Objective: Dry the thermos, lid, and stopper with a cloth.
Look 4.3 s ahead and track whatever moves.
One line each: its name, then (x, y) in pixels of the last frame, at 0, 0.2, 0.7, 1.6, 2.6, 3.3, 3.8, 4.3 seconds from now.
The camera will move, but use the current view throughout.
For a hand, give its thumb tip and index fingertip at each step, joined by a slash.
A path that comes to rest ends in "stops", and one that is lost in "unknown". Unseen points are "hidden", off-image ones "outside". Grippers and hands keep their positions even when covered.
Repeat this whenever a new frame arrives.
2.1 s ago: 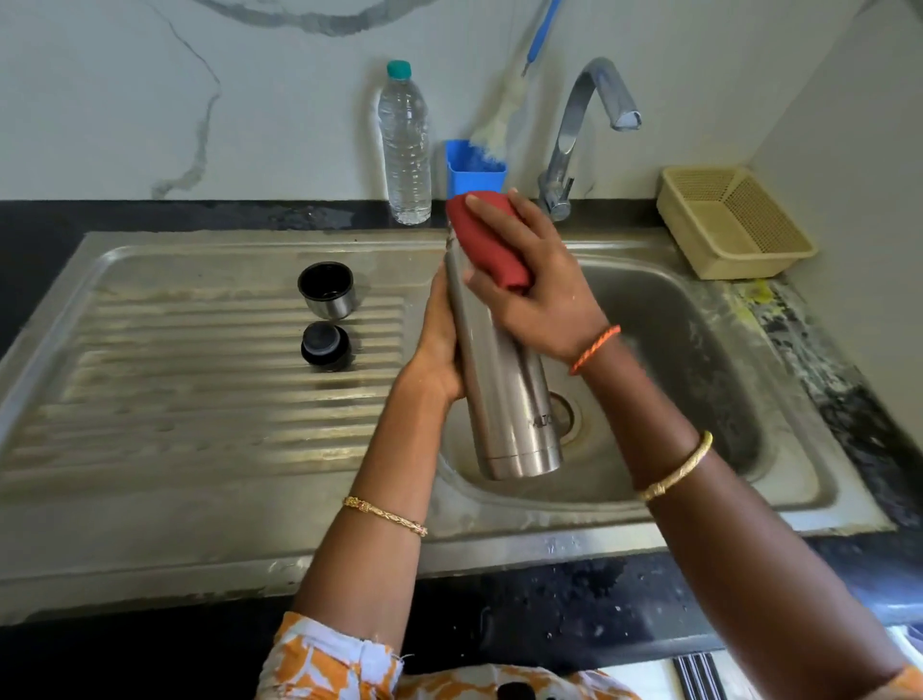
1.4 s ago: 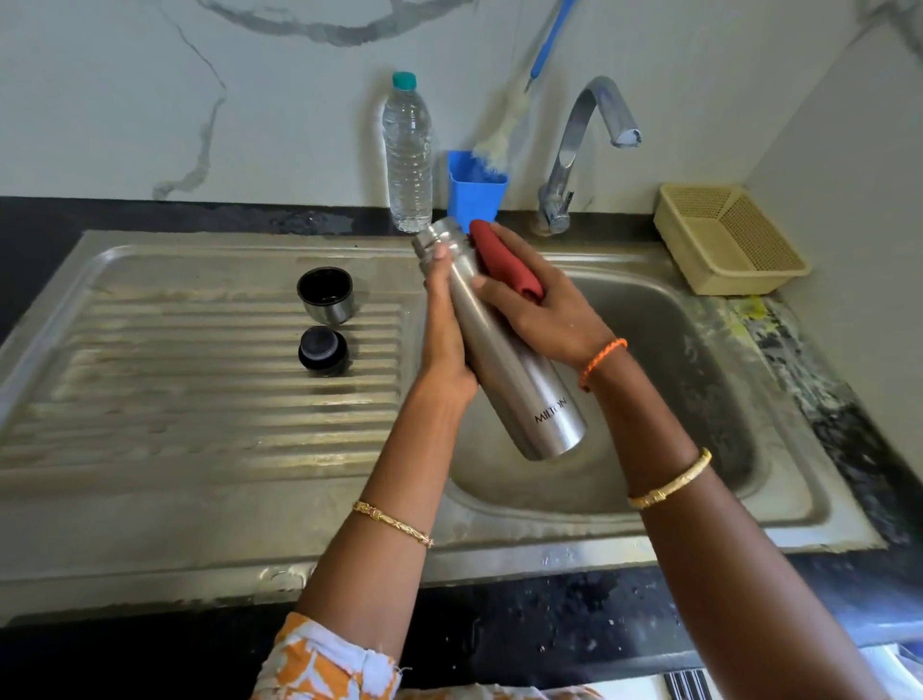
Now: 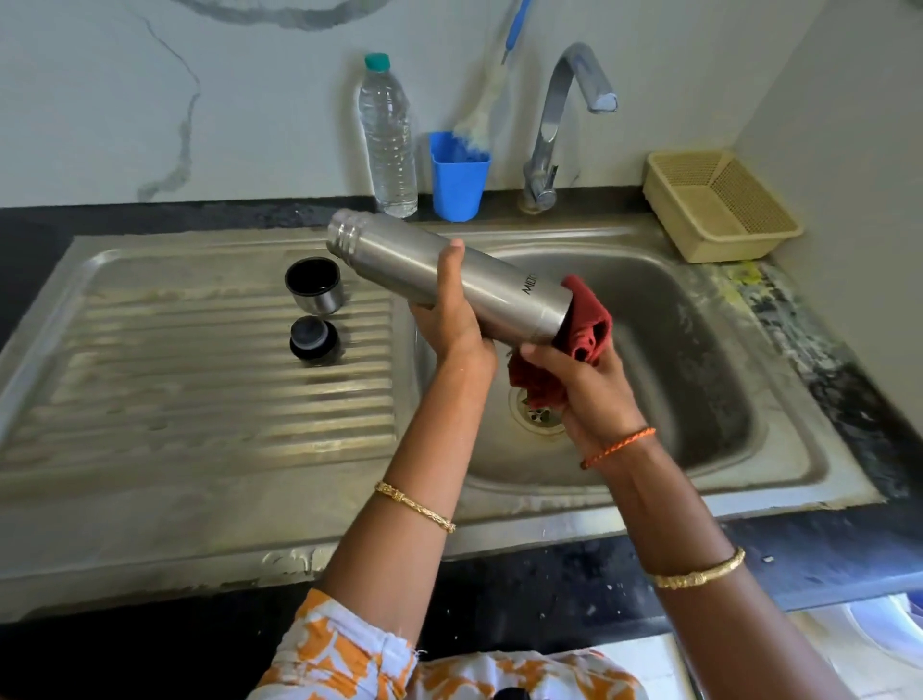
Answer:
stainless steel thermos: (450, 279) (445, 282) (478, 288) (522, 292) (344, 209) (163, 217) (185, 239) (179, 243)
red cloth: (571, 339) (551, 365) (561, 376) (626, 405) (488, 331) (384, 327) (374, 334) (404, 338)
left hand: (468, 245)/(446, 262) (474, 255)/(436, 262) (508, 269)/(464, 263) (561, 295)/(512, 267) (396, 228)/(332, 183) (225, 232)/(145, 192) (244, 262)/(167, 229) (324, 288)/(314, 269)
right hand: (519, 356)/(558, 291) (523, 392)/(529, 344) (545, 399)/(530, 374) (612, 425)/(592, 390) (496, 345)/(470, 318) (391, 331)/(367, 302) (385, 349)/(360, 309) (408, 339)/(395, 312)

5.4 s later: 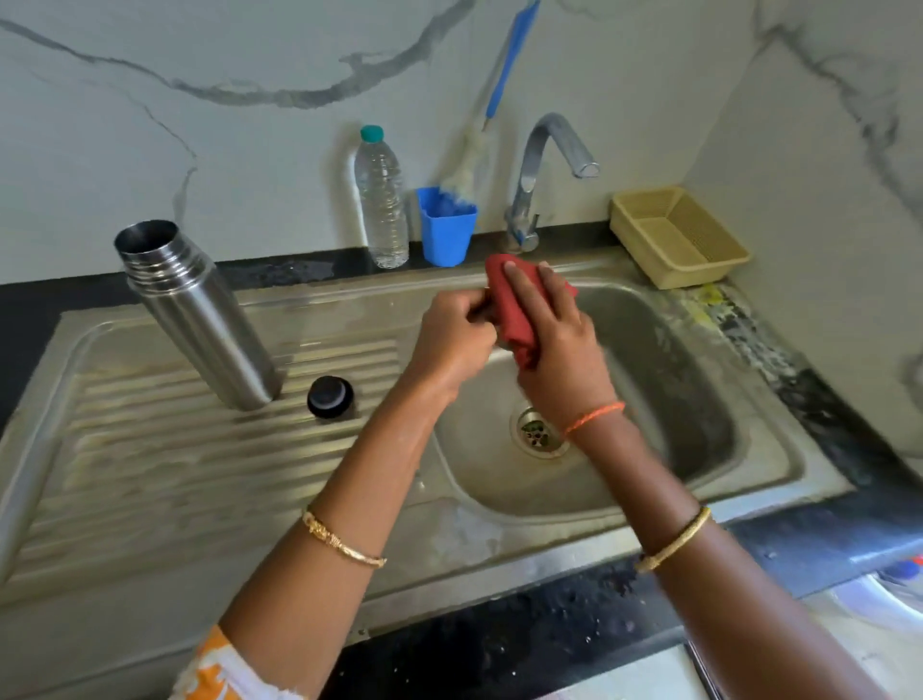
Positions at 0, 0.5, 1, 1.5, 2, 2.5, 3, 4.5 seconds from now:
red cloth: (519, 303) (566, 303) (597, 279) (607, 289) (591, 292) (612, 290) (570, 297) (547, 386)
steel cup-shaped thermos lid: (492, 310) (521, 314) (567, 254) (563, 291) (551, 262) (582, 320) (542, 309) (408, 327)
left hand: (496, 315)/(514, 306) (527, 313)/(542, 311) (525, 280)/(503, 246) (536, 291)/(537, 280) (542, 289)/(556, 275) (562, 313)/(560, 307) (535, 312)/(536, 299) (403, 325)/(409, 321)
right hand: (512, 341)/(512, 267) (557, 352)/(553, 261) (585, 314)/(547, 262) (610, 320)/(577, 275) (573, 334)/(580, 274) (607, 335)/(584, 271) (587, 336)/(565, 260) (552, 418)/(521, 382)

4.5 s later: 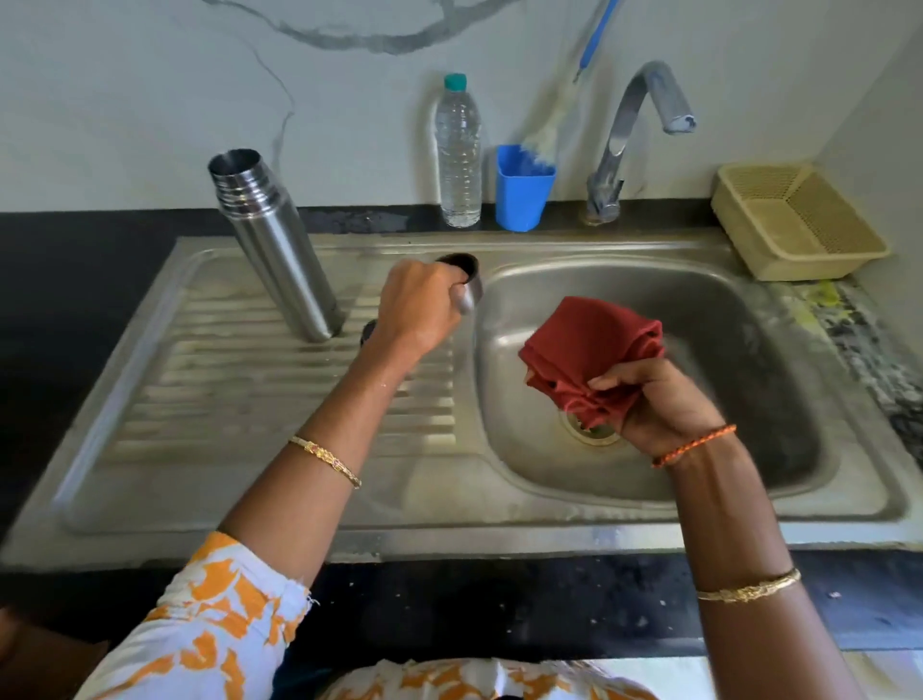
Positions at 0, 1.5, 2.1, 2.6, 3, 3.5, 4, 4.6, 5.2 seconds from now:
red cloth: (591, 357) (524, 364) (614, 300) (637, 292) (626, 267) (645, 279) (648, 298) (620, 293) (627, 296)
steel cup-shaped thermos lid: (461, 281) (385, 292) stops
black thermos stopper: (368, 335) (405, 324) (584, 322) (595, 307) (603, 295) (592, 264) (611, 307) (585, 302) (597, 319)
left hand: (454, 277)/(463, 275) (408, 315)/(401, 302) (578, 311)/(586, 295) (609, 291)/(617, 281) (594, 290)/(600, 280) (589, 286)/(615, 272) (596, 302)/(589, 281) (580, 308)/(599, 300) (584, 329)/(603, 317)
right hand: (591, 391)/(564, 348) (509, 376)/(518, 353) (615, 352)/(613, 261) (624, 344)/(626, 249) (638, 308)/(614, 230) (637, 312)/(646, 241) (648, 337)/(619, 257) (635, 335)/(623, 257) (631, 328)/(625, 261)

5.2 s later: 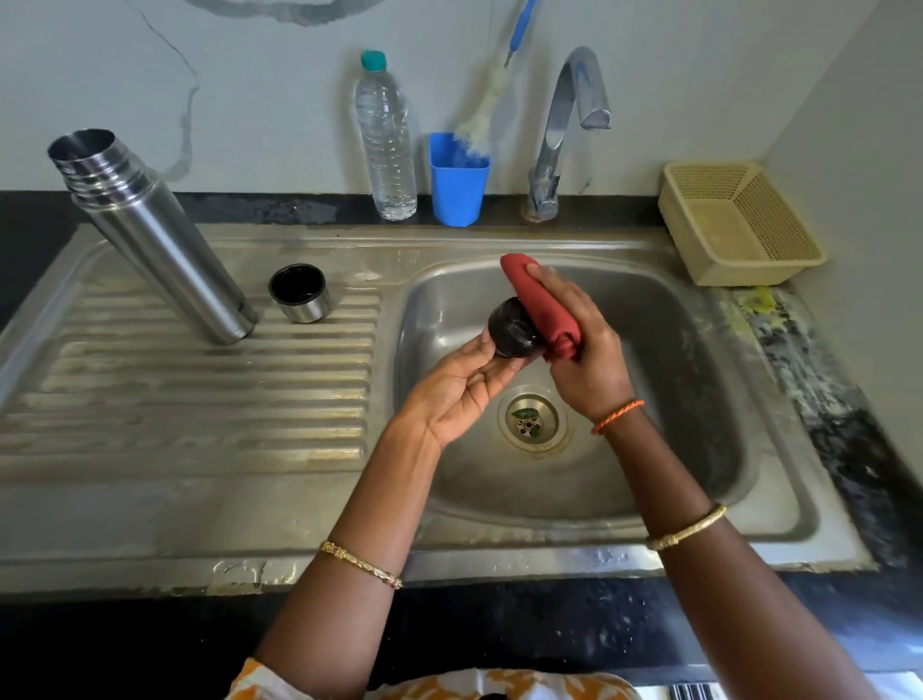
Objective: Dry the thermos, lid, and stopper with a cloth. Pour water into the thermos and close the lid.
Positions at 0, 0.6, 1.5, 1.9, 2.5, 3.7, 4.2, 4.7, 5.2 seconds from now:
red cloth: (542, 305) (550, 371) (404, 355) (458, 352) (759, 205) (708, 209) (720, 209) stops
black thermos stopper: (513, 328) (464, 340) (298, 339) stops
left hand: (498, 339)/(518, 326) (451, 358)/(464, 344) (311, 348)/(293, 310) (377, 302)/(376, 291) (729, 200)/(718, 201) (686, 194)/(670, 194) (613, 260)/(608, 236) (441, 374)/(443, 358) (368, 375)/(377, 356)
right hand: (548, 339)/(539, 267) (549, 408)/(548, 370) (401, 367)/(397, 340) (464, 356)/(452, 334) (762, 201)/(768, 190) (704, 210)/(710, 198) (698, 211)/(688, 219) (509, 381)/(504, 375) (440, 388)/(433, 379)

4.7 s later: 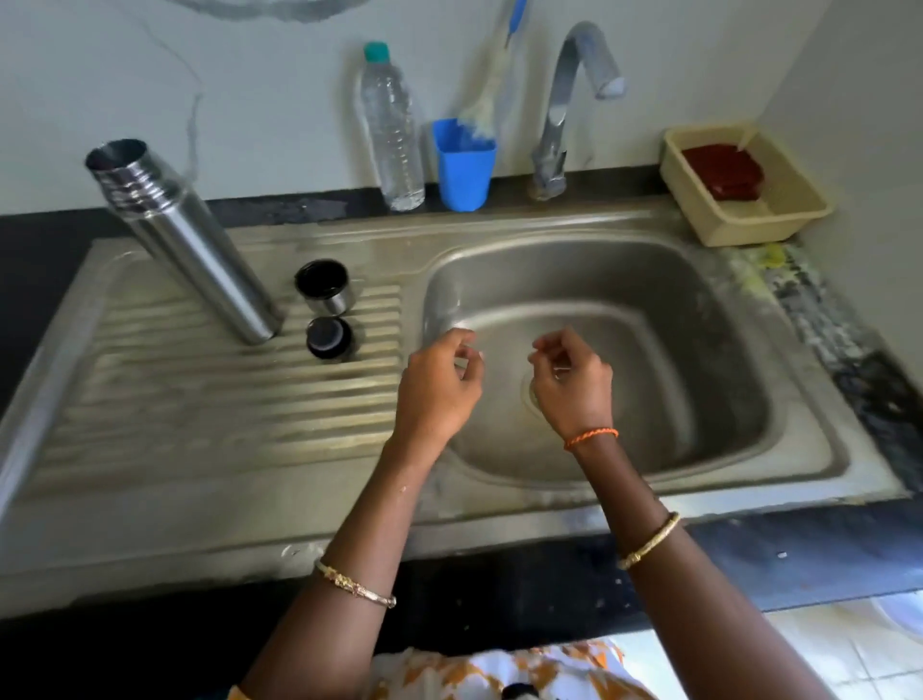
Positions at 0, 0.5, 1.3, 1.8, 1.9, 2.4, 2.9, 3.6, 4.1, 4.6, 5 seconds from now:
clear plastic water bottle: (391, 133) (391, 133) (391, 134) (383, 105) (380, 108) (403, 342) (369, 410) (342, 456) (331, 447) (343, 444) (349, 436)
teal bottle cap: (376, 52) (376, 52) (387, 58) (394, 29) (391, 24) (407, 263) (335, 351) (252, 430) (247, 406) stops
left hand: (477, 351)/(475, 336) (407, 358)/(412, 340) (403, 157)/(370, 119) (405, 132)/(383, 106) (409, 136)/(389, 110) (443, 373)/(432, 324) (386, 454)/(394, 397) (352, 505)/(348, 454) (338, 498)/(343, 439) (339, 497)/(353, 435) (343, 500)/(353, 440)
right hand: (541, 353)/(536, 347) (476, 365)/(468, 357) (354, 101)/(397, 69) (339, 67)/(388, 40) (332, 77)/(383, 32) (352, 303)/(392, 270) (283, 348)/(347, 329) (226, 443)/(228, 380) (203, 411)/(243, 371) (187, 415)/(265, 363) (255, 419)/(216, 369)

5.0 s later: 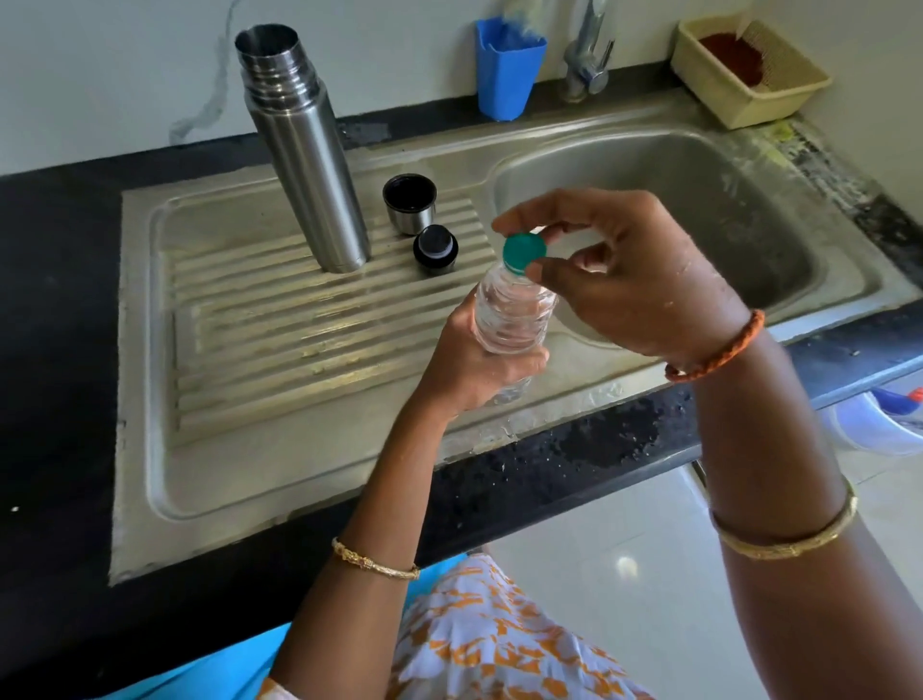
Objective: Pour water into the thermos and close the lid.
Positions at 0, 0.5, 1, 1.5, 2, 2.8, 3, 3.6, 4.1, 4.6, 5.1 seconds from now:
clear plastic water bottle: (512, 318) (513, 317) (511, 318) (514, 314) (446, 149) (408, 72) (411, 71) (415, 50) (419, 41) (421, 27) (421, 19)
teal bottle cap: (524, 251) (565, 322) (561, 361) stops
left hand: (546, 359)/(522, 317) (538, 367)/(521, 318) (540, 370)/(518, 314) (497, 377)/(479, 276) (352, 146)/(234, 101) (354, 115)/(280, 77) (353, 116)/(281, 77) (358, 112)/(286, 71) (356, 116)/(283, 78) stops
right hand: (532, 263)/(495, 219) (561, 333)/(564, 310) (552, 367)/(544, 319) (479, 339)/(515, 258) (410, 164)/(419, 72) (380, 107)/(340, 7) (390, 101)/(342, 3) (401, 84)/outside (391, 88)/outside (390, 78)/outside (393, 77)/outside

